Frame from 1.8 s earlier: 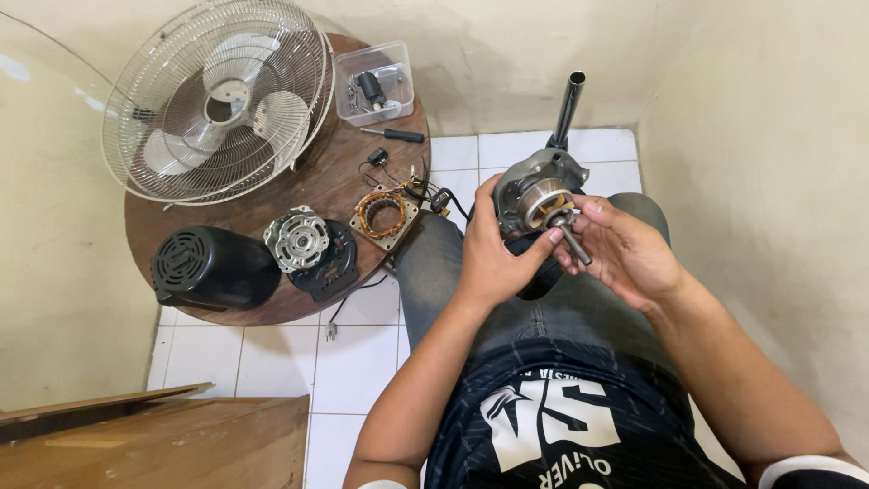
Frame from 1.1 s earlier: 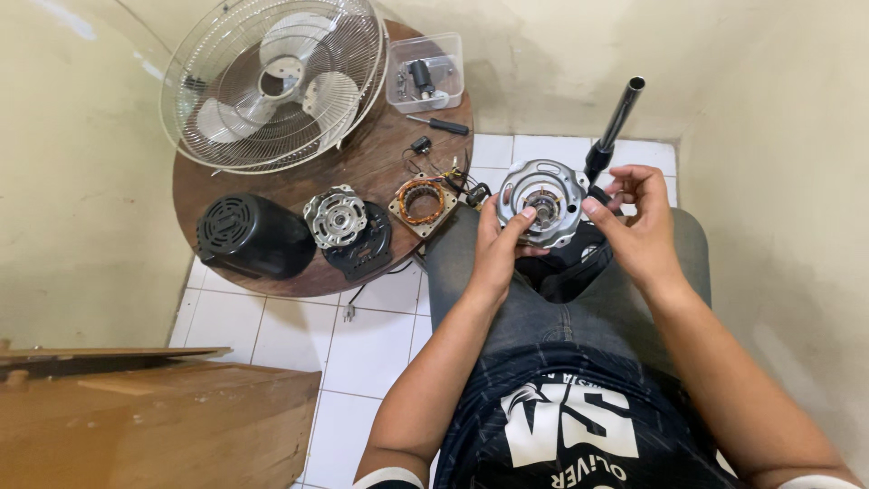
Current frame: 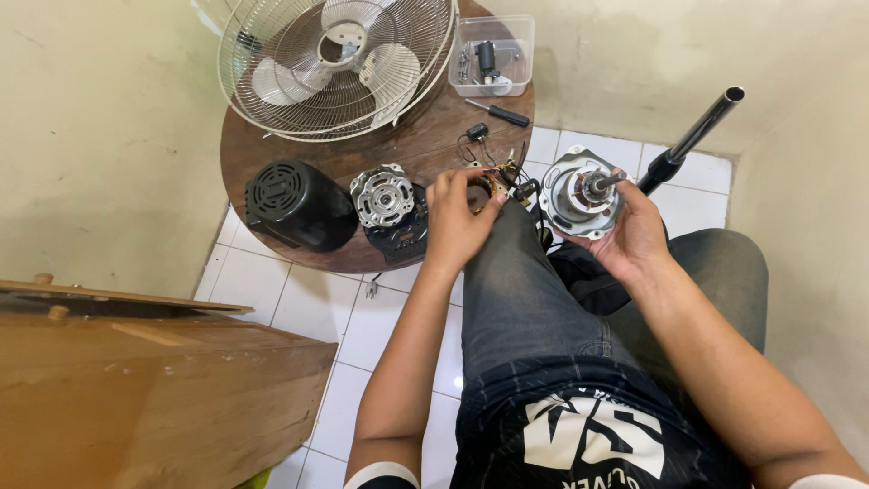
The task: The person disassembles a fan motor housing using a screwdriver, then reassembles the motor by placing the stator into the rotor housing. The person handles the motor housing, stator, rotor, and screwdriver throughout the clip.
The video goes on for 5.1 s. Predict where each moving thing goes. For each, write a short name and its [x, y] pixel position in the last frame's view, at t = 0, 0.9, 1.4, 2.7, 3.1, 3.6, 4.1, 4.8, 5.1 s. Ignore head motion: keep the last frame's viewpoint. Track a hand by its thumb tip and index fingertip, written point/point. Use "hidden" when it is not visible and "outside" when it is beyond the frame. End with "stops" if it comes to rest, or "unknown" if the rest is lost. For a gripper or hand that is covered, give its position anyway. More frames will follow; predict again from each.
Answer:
metal motor housing with rotor and shaft: [582, 194] [587, 194] [602, 196] [594, 201] [570, 214] [588, 216] [633, 218] [676, 226] [677, 234]
square stator with copper windings: [478, 194] [468, 195] [479, 195] [478, 202] [479, 208] [477, 206] [548, 212] [705, 225] [714, 236]
left hand: [502, 198]/[481, 171] [517, 213]/[530, 181] [502, 212]/[457, 166] [466, 181]/[502, 166] [472, 202]/[512, 213] [445, 207]/[504, 198] [519, 228]/[569, 177] [660, 272]/[748, 164] [681, 276]/[760, 185]
right hand: [619, 178]/[589, 168] [629, 165]/[588, 171] [643, 171]/[606, 175] [632, 177]/[594, 184] [599, 186]/[564, 199] [619, 190]/[585, 204] [673, 195]/[632, 201] [713, 207]/[694, 203] [715, 213]/[686, 211]

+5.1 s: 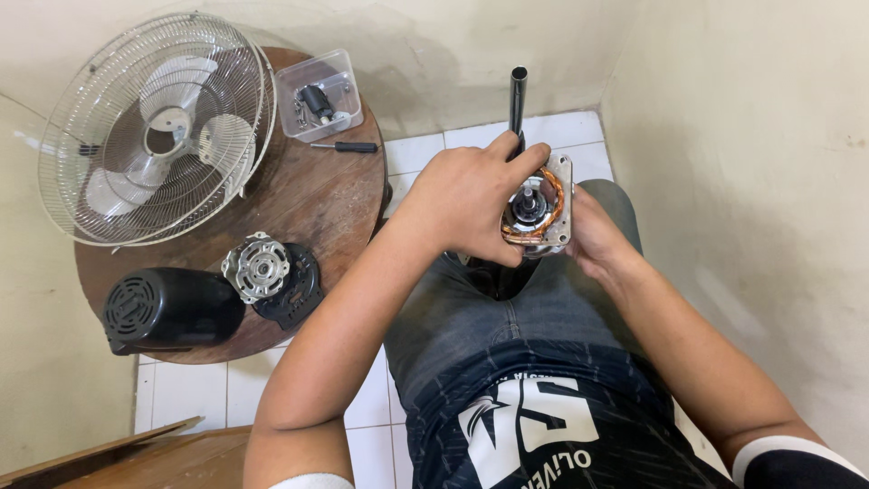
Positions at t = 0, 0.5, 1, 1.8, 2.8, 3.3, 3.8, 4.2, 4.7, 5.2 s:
metal motor housing with rotor and shaft: [531, 206] [524, 212] [530, 216] [528, 209] [492, 218] [487, 224] [486, 225] [483, 224] [459, 215] [399, 204]
square stator with copper windings: [534, 205] [528, 210] [528, 215] [527, 204] [492, 215] [487, 223] [488, 224] [483, 222] [459, 210] [397, 198]
left hand: [518, 251]/[543, 150] [506, 256]/[529, 169] [521, 258]/[526, 174] [490, 221]/[485, 175] [463, 247]/[447, 175] [502, 268]/[450, 185] [503, 269]/[452, 185] [499, 267]/[451, 182] [445, 276]/[404, 187] [397, 247]/[356, 198]
right hand: [550, 178]/[532, 183] [577, 168]/[524, 187] [556, 190]/[526, 192] [554, 185]/[525, 183] [537, 174]/[498, 185] [529, 186]/[496, 199] [529, 181]/[496, 192] [532, 175]/[489, 190] [478, 171]/[453, 186] [404, 159]/[393, 178]

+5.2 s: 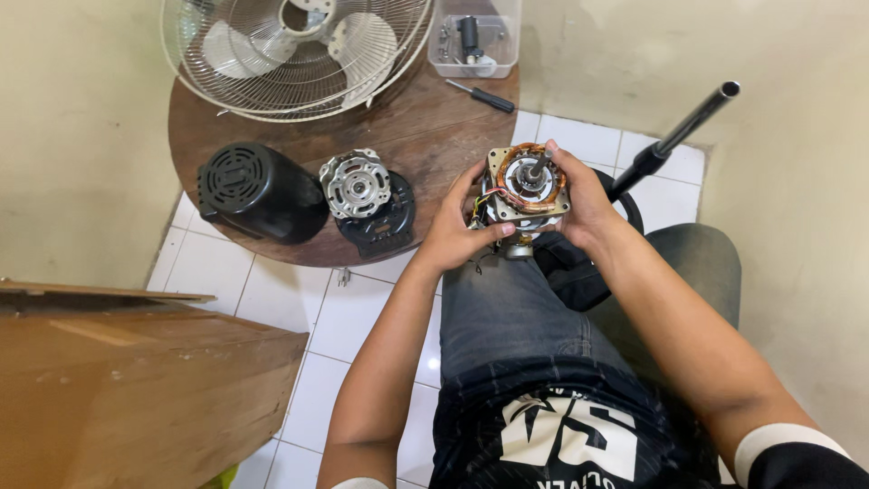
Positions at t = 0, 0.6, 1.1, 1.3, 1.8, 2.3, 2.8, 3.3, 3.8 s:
metal motor housing with rotor and shaft: [527, 187] [469, 162] [472, 165] [473, 167] [470, 163] stops
square stator with copper windings: [528, 181] [470, 158] [470, 161] [472, 161] [470, 157] stops
left hand: [512, 231]/[483, 163] [465, 197]/[433, 155] [468, 204]/[435, 153] [469, 202]/[435, 152] [465, 198]/[430, 136] [460, 202]/[424, 138] stops
right hand: [555, 144]/[527, 158] [478, 148]/[478, 136] [496, 199]/[476, 122] [503, 197]/[484, 126] [496, 196]/[481, 118] [497, 186]/[482, 117] stops

